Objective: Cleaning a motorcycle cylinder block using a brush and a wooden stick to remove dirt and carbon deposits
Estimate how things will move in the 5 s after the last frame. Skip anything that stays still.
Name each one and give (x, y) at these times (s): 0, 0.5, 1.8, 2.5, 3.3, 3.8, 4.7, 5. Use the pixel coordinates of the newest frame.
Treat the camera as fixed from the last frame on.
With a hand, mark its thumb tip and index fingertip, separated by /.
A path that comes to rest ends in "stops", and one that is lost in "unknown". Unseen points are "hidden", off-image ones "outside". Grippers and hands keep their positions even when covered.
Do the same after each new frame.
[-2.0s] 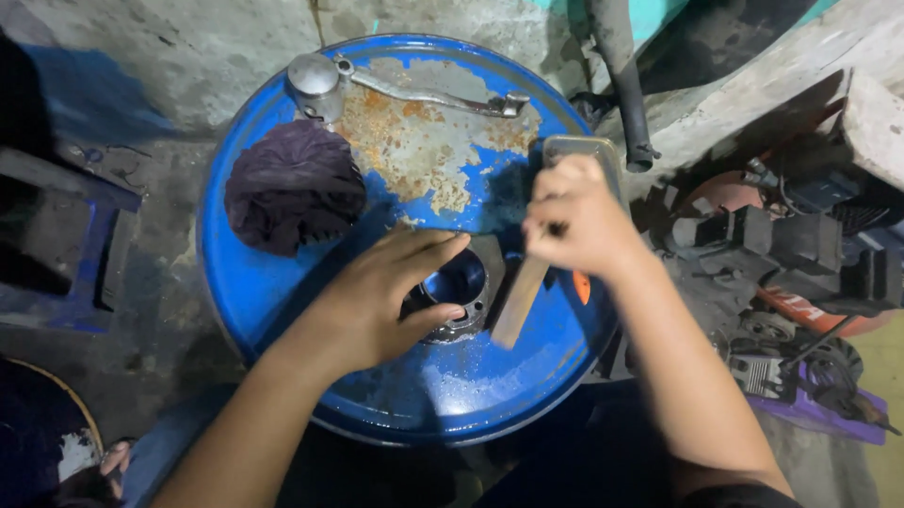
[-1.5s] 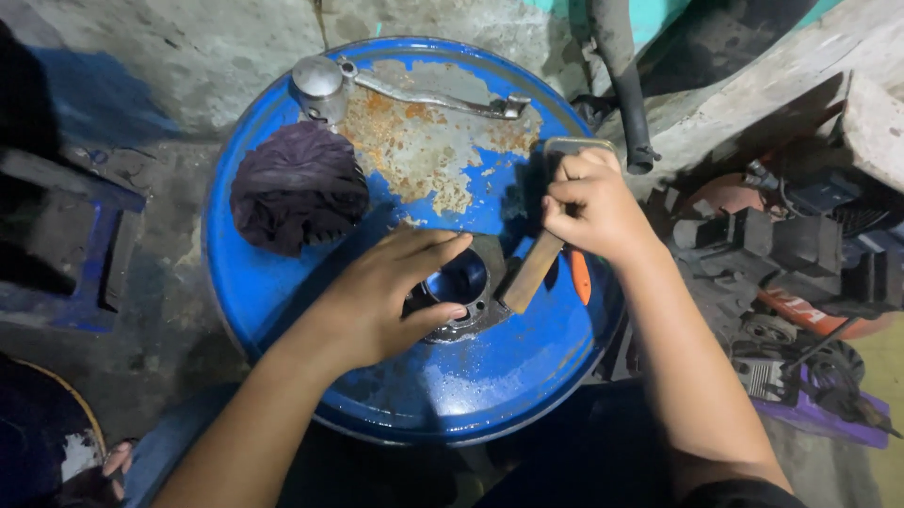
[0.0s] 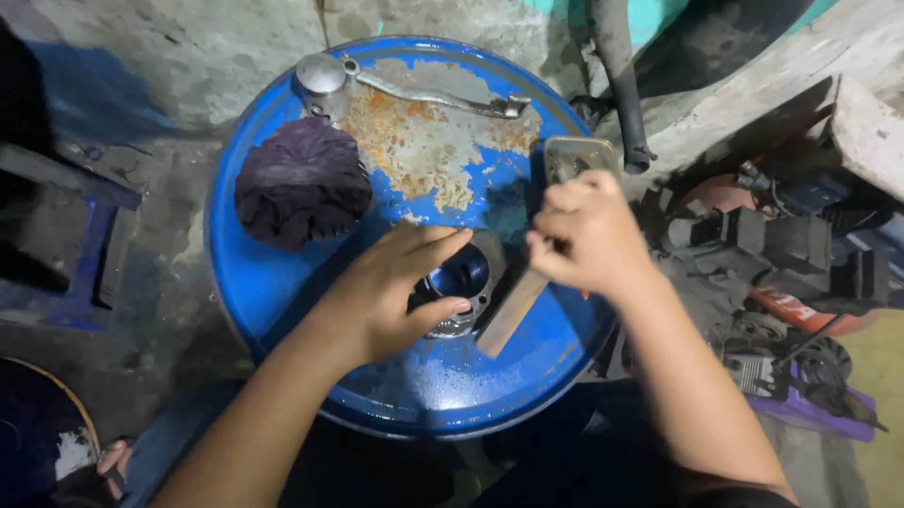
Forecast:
wooden-handled wire brush: (531, 285) (514, 266) (505, 296) (512, 309) (502, 296) (520, 323) (525, 336) (522, 326)
left hand: (463, 301)/(468, 234) (460, 305)/(474, 235) (464, 307)/(468, 232) (468, 309)/(468, 238) (469, 311)/(468, 234) (465, 309)/(468, 233) (238, 488)/(359, 295) (393, 481)/(470, 352)
right hand: (535, 235)/(545, 241) (521, 315)/(510, 261) (494, 320)/(496, 253) (503, 338)/(494, 262) (491, 321)/(492, 248) (510, 352)/(507, 298) (515, 356)/(514, 291) (517, 352)/(518, 302)

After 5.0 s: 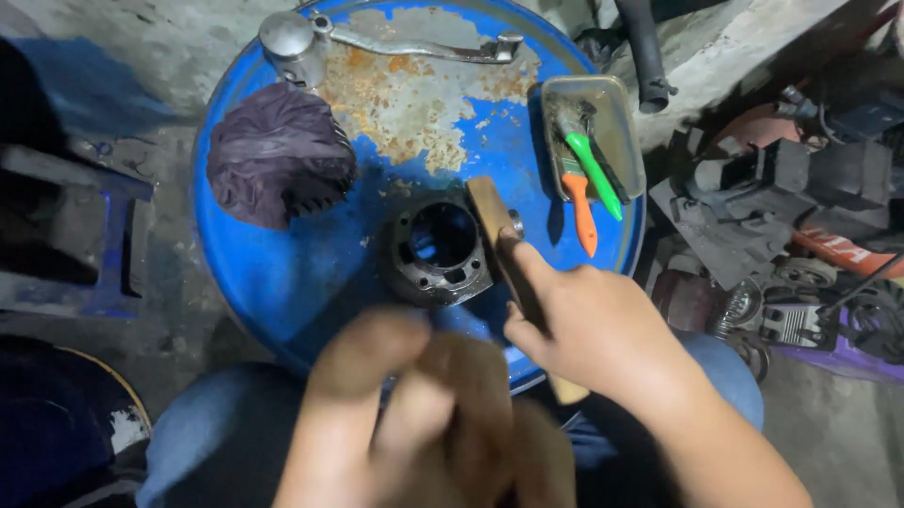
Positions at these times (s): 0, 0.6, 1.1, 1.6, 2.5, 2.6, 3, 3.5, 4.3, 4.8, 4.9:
wooden-handled wire brush: (523, 289) (535, 298) (519, 283) (509, 259) (539, 306) (527, 293) (515, 277) (507, 260) (521, 272) (553, 302) (531, 291)
left hand: (309, 477)/(412, 326) (450, 228)/(452, 179) (471, 282)/(464, 201) (468, 272)/(462, 201) (467, 274)/(466, 204) (468, 272)/(466, 208) stops
right hand: (517, 317)/(517, 264) (527, 332)/(521, 269) (507, 307)/(507, 237) (498, 284)/(494, 210) (528, 334)/(520, 255) (512, 312)/(510, 247) (499, 295)/(497, 221) (500, 287)/(488, 207) (510, 294)/(492, 218) (550, 324)/(528, 253) (519, 312)/(507, 233)

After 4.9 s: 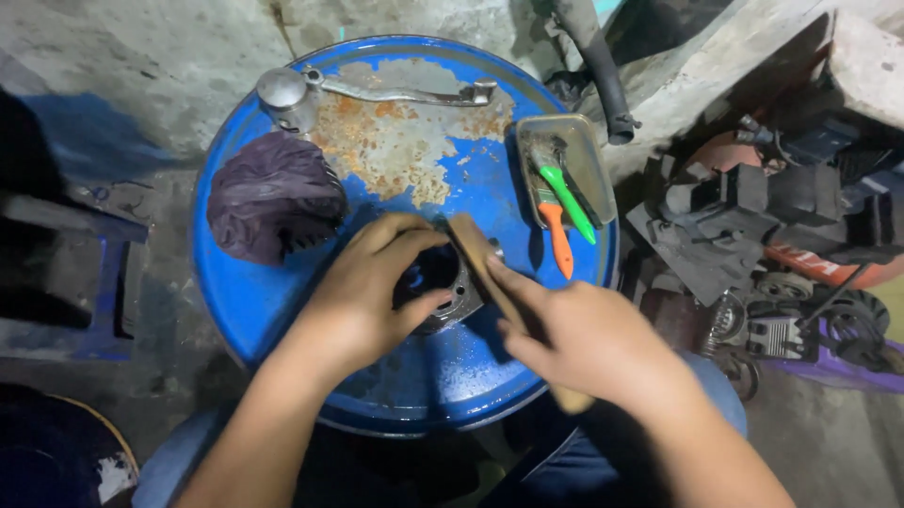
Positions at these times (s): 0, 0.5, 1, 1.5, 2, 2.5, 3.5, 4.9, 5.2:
wooden-handled wire brush: (514, 312) (491, 278) (504, 294) (520, 315) (539, 324) (536, 318) (500, 319) (507, 281) (497, 285)
right hand: (503, 332)/(488, 258) (486, 303)/(471, 233) (496, 312)/(477, 248) (508, 337)/(494, 262) (537, 348)/(508, 279) (533, 340)/(505, 274) (486, 335)/(478, 260) (505, 301)/(486, 234) (495, 311)/(482, 245)

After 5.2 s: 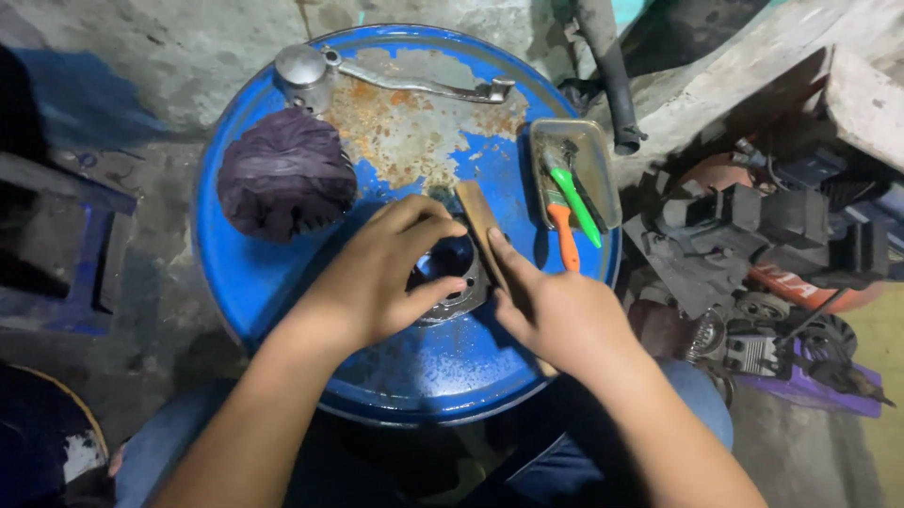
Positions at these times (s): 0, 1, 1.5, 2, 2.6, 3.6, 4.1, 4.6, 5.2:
wooden-handled wire brush: (506, 278) (516, 287) (542, 300) (550, 314) (523, 270) (549, 302) (539, 273) (529, 260) (561, 253)
right hand: (502, 304)/(493, 237) (503, 310)/(503, 235) (534, 316)/(523, 246) (541, 336)/(530, 255) (514, 290)/(510, 220) (540, 315)/(522, 254) (531, 284)/(508, 241) (588, 309)/(520, 257) (535, 264)/(543, 240)

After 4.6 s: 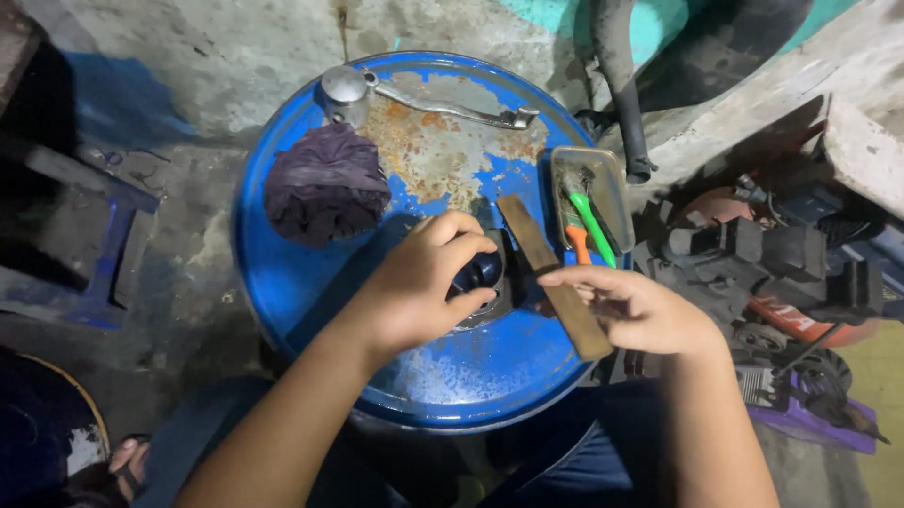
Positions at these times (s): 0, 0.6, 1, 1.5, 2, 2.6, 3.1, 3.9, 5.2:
wooden-handled wire brush: (552, 278) (584, 274) (580, 267) (572, 256) (588, 257) (562, 249) (588, 250) (573, 281) (549, 304)
right hand: (607, 328)/(544, 275) (559, 282)/(567, 260) (554, 279)/(562, 255) (560, 251)/(552, 242) (584, 253)/(570, 250) (552, 250)/(547, 243) (586, 250)/(570, 245) (558, 287)/(566, 277) (533, 330)/(521, 285)

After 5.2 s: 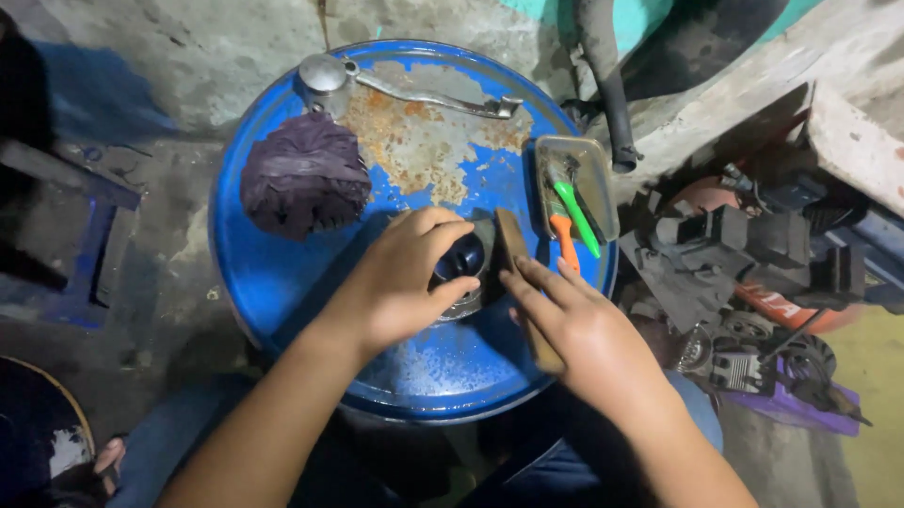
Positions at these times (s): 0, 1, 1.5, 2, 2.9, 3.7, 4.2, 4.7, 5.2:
wooden-handled wire brush: (528, 292) (543, 307) (529, 296) (531, 273) (551, 279) (552, 259) (538, 254) (518, 325) (511, 303)
right hand: (513, 319)/(500, 274) (528, 332)/(512, 298) (510, 320)/(501, 276) (524, 296)/(509, 268) (519, 289)/(521, 268) (529, 264)/(529, 244) (510, 256)/(513, 235) (496, 360)/(499, 322) (506, 342)/(495, 311)

